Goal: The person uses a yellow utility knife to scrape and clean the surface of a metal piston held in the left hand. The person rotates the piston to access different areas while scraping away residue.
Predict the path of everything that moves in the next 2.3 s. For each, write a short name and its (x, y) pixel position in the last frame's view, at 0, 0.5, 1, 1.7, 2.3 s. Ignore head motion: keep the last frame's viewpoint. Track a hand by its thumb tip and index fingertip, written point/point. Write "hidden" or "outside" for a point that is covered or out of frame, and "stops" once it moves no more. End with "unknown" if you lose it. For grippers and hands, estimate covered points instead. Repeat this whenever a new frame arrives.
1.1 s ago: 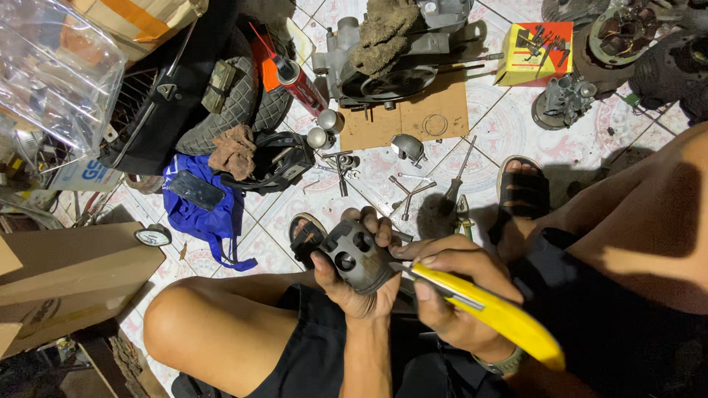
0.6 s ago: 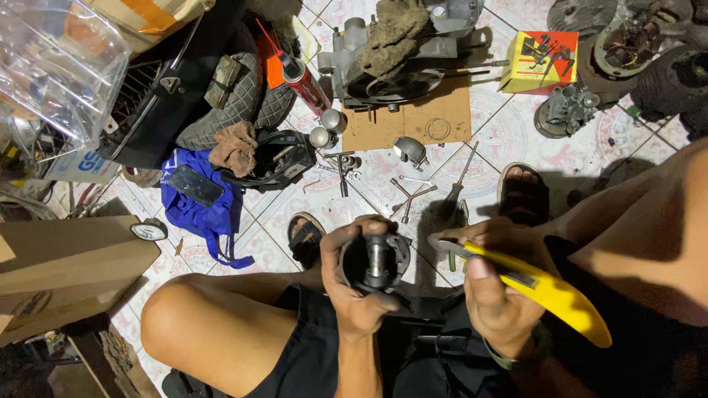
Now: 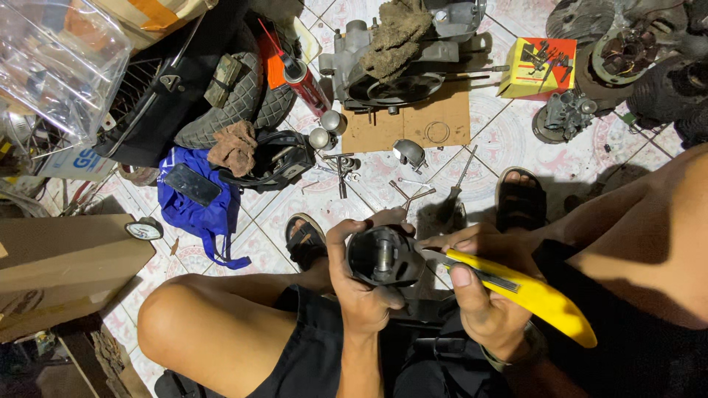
gray metal piston: (384, 259) (383, 258) (377, 256) (373, 250) (369, 247)
yellow utility knife: (518, 291) (515, 291) (519, 294) (500, 297) (486, 308)
left hand: (414, 298)/(364, 236) (378, 301)/(370, 229) (341, 274)/(374, 218) (329, 247)/(376, 210) (325, 248)/(364, 209)
right hand: (460, 276)/(465, 254) (453, 278)/(457, 257) (455, 283)/(458, 261) (433, 279)/(439, 261) (421, 287)/(425, 272)

